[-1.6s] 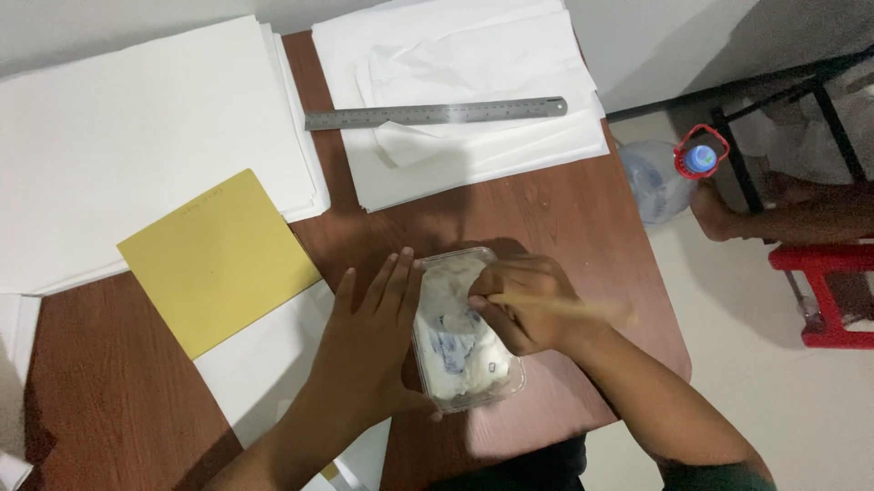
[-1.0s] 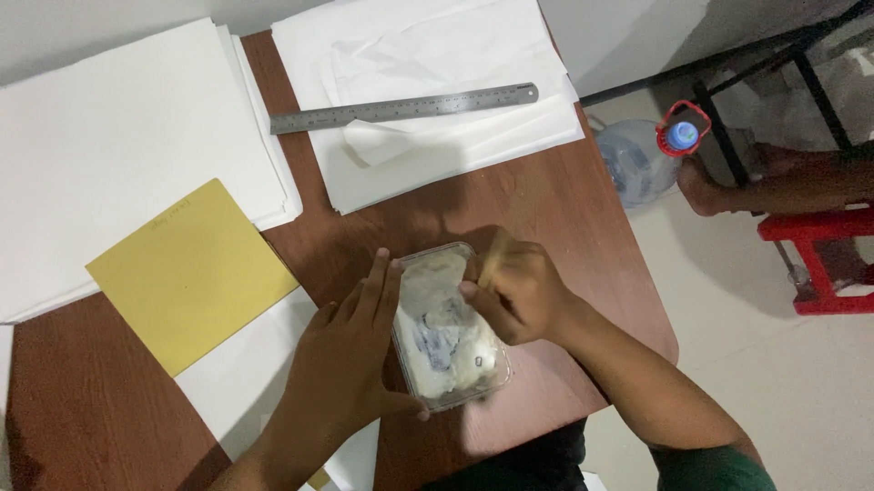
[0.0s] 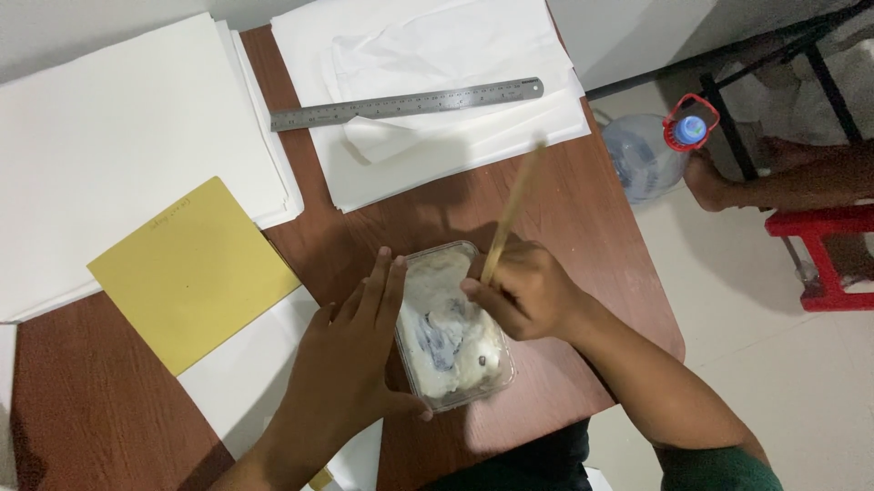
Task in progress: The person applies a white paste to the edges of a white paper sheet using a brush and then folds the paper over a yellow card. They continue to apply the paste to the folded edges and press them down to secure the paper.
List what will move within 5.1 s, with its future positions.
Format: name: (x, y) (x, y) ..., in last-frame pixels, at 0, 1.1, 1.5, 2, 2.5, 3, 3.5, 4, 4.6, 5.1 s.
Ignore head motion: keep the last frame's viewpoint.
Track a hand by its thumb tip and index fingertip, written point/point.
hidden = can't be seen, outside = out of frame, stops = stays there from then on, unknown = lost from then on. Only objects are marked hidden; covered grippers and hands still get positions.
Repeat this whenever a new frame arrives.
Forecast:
long wooden-handled brush: (505, 226) (544, 252) (592, 169) (606, 157) (538, 253) (380, 309) (385, 451) (379, 369) (390, 447) (399, 417)
clear plastic tub of white paste: (453, 327) (451, 325) (449, 312) (455, 298) stops
white paper folded around a yellow card: (250, 348) (250, 348) (250, 348) (250, 348) (267, 347) (281, 335) stops
left hand: (427, 420)/(397, 263) (430, 420)/(399, 265) (449, 405)/(403, 269) (305, 374)/(288, 335) (274, 429)/(269, 413) (279, 397)/(271, 391) (282, 394)/(270, 392) (279, 394)/(266, 395) (277, 391)/(261, 397) (273, 391)/(275, 392)
right hand: (466, 284)/(488, 304) (474, 278)/(493, 295) (520, 243)/(505, 265) (559, 187)/(555, 198) (559, 238)/(564, 238) (342, 346)/(346, 352) (333, 429)/(337, 430) (316, 407)/(312, 402) (318, 463)/(335, 451) (330, 414)/(334, 403)

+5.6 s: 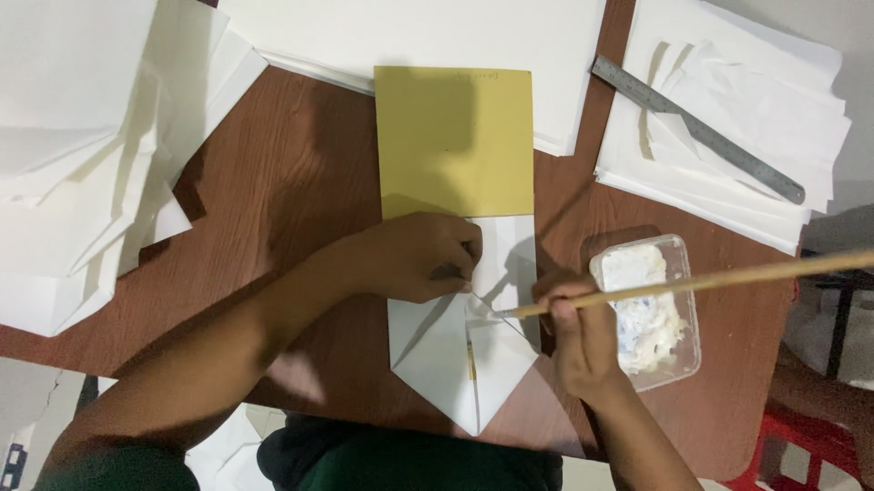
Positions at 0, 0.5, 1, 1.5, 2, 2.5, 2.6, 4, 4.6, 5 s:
long wooden-handled brush: (655, 289) (654, 394) (663, 276) (658, 321) (650, 392) (675, 332) (661, 301) (708, 330) (708, 410) (684, 344)
white paper folded around a yellow card: (459, 240) (461, 240) (461, 240) (459, 238) (461, 241) (462, 240) (462, 240) (479, 250) (490, 245) (490, 245)
left hand: (472, 286)/(462, 285) (472, 288)/(463, 288) (469, 287)/(459, 289) (472, 284)/(462, 286) (469, 288)/(453, 286) (472, 286)/(460, 285) (470, 286)/(457, 286) (489, 265)/(495, 258) (628, 358)/(636, 362) (648, 276)/(659, 289)
right hand: (572, 306)/(546, 308) (550, 346)/(526, 328) (573, 306)/(554, 309) (544, 306)/(528, 303) (546, 345)/(527, 335) (593, 319)/(563, 335) (564, 319)/(538, 326) (625, 314)/(621, 305) (721, 426)/(714, 410) (715, 417)/(721, 411)

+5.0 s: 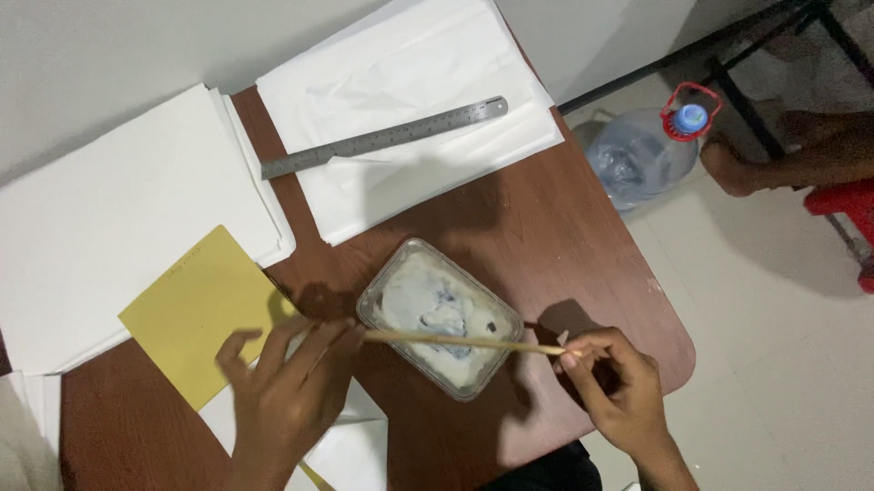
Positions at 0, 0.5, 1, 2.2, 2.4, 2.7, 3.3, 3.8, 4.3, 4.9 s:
long wooden-handled brush: (451, 340) (475, 306) (454, 302) stops
white paper folded around a yellow card: (262, 375) (262, 375) (256, 394) (254, 400) (255, 399) (265, 395) (263, 399) (257, 403) (259, 403) (251, 409)
left hand: (342, 332)/(356, 336) (260, 413)/(255, 405) (267, 488)/(262, 488) (257, 461)/(264, 459) (259, 456)/(262, 459) (277, 472)/(275, 464) (266, 486)/(264, 490) outside outside outside
right hand: (564, 360)/(566, 350) (586, 338)/(608, 326) (337, 457)/(325, 420) (320, 445)/(313, 431) (322, 444)/(325, 431) (330, 443)/(338, 434) (326, 447)/(336, 436) (324, 449)/(324, 438) (327, 449)/(320, 445) outside/(335, 479)

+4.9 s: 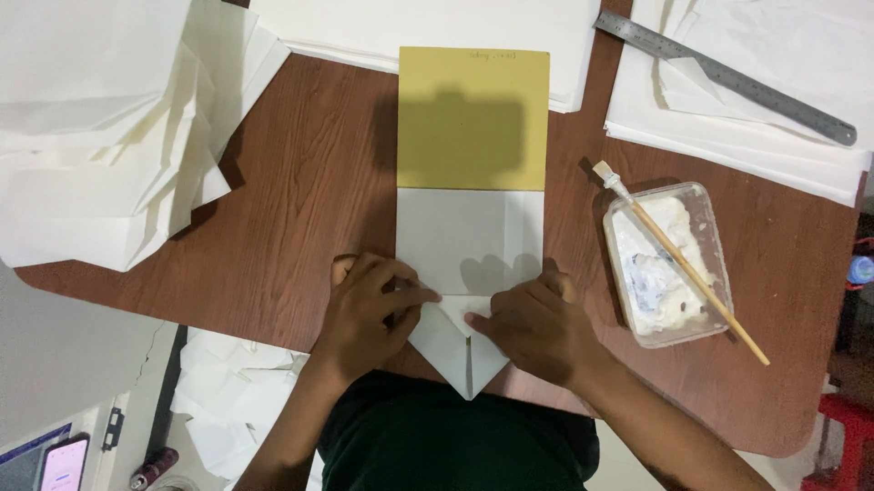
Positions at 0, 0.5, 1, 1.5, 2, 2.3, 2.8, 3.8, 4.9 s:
long wooden-handled brush: (680, 263) (680, 263) (680, 263) (680, 263) (680, 263) (680, 263) (680, 263) (680, 263) outside
white paper folded around a yellow card: (470, 215) (466, 216) (468, 214) (470, 220) (467, 242) (466, 243) (459, 243) (409, 95) (405, 106)
left hand: (421, 294)/(432, 299) (435, 354)/(449, 320) (424, 363)/(451, 327) (431, 365)/(457, 336) (416, 403)/(436, 380) (431, 415)/(459, 395) (396, 356)/(387, 332) (440, 231)/(340, 162) (668, 334)/(624, 227)
right hand: (475, 319)/(489, 324) (471, 387)/(457, 336) (476, 384)/(472, 322) (461, 394)/(463, 336) (497, 419)/(500, 391) (464, 438)/(456, 401) (497, 406)/(496, 388) (537, 287)/(553, 245) (790, 247)/(754, 246)

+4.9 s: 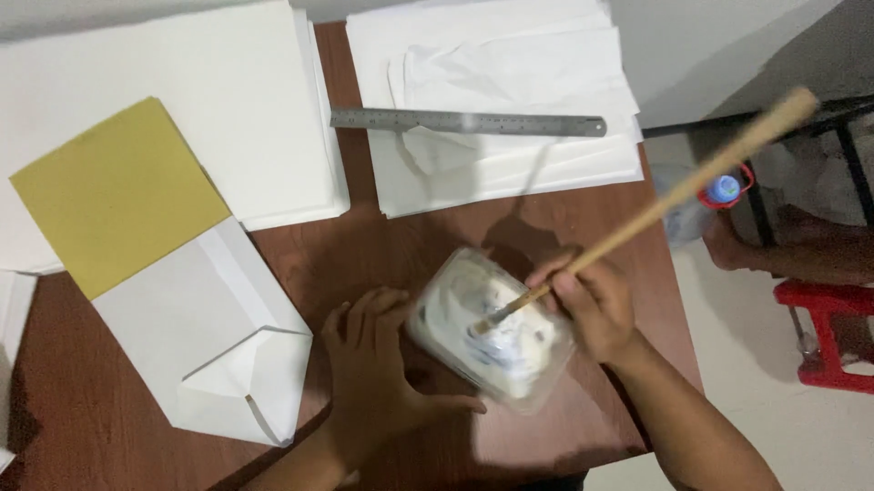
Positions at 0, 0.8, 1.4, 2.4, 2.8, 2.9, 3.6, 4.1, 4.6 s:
long wooden-handled brush: (642, 220) (628, 376) (635, 331) (622, 274) (614, 240) (629, 228) (593, 303) (443, 332) (420, 476)
clear plastic tub of white paste: (492, 329) (489, 340) (488, 342) (492, 341) (494, 341) (498, 340) stops
white paper folded around a yellow card: (172, 273) (172, 273) (172, 273) (172, 273) (172, 273) (172, 273) (172, 273) (216, 303) (225, 298)
left hand: (490, 407)/(412, 317) (477, 386)/(444, 290) (479, 384)/(447, 294) (480, 385)/(447, 293) (482, 387)/(445, 291) (483, 387)/(446, 292) (315, 375)/(330, 357) (242, 458)/(253, 421) (252, 454)/(262, 410)
right hand: (559, 278)/(537, 283) (529, 331)/(523, 334) (526, 328)/(525, 340) (518, 309)/(518, 325) (530, 301)/(527, 315) (548, 287)/(541, 306) (584, 327)/(566, 324) (312, 438)/(331, 441) outside

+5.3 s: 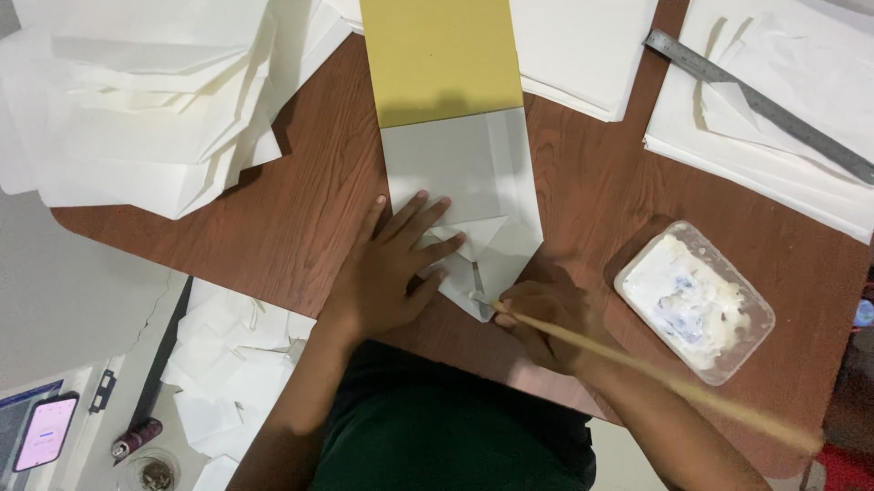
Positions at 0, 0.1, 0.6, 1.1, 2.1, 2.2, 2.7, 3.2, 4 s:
long wooden-handled brush: (635, 364) (628, 376) (593, 346) (638, 392) (638, 253) (663, 352) (681, 306) (670, 356) (664, 343)
left hand: (443, 273)/(464, 241) (443, 273)/(464, 241) (444, 273)/(460, 240) (450, 283)/(463, 241) (451, 283)/(464, 238) (451, 282)/(465, 237) (451, 269)/(462, 239) (452, 268)/(464, 240) (433, 256)/(463, 240)
right hand: (499, 305)/(507, 315) (498, 315)/(497, 314) (488, 315)/(497, 328) (488, 316)/(512, 337) (531, 269)/(533, 290) (539, 282)/(544, 307) (514, 302)/(524, 323) (519, 297)/(518, 308) (507, 304)/(532, 335)

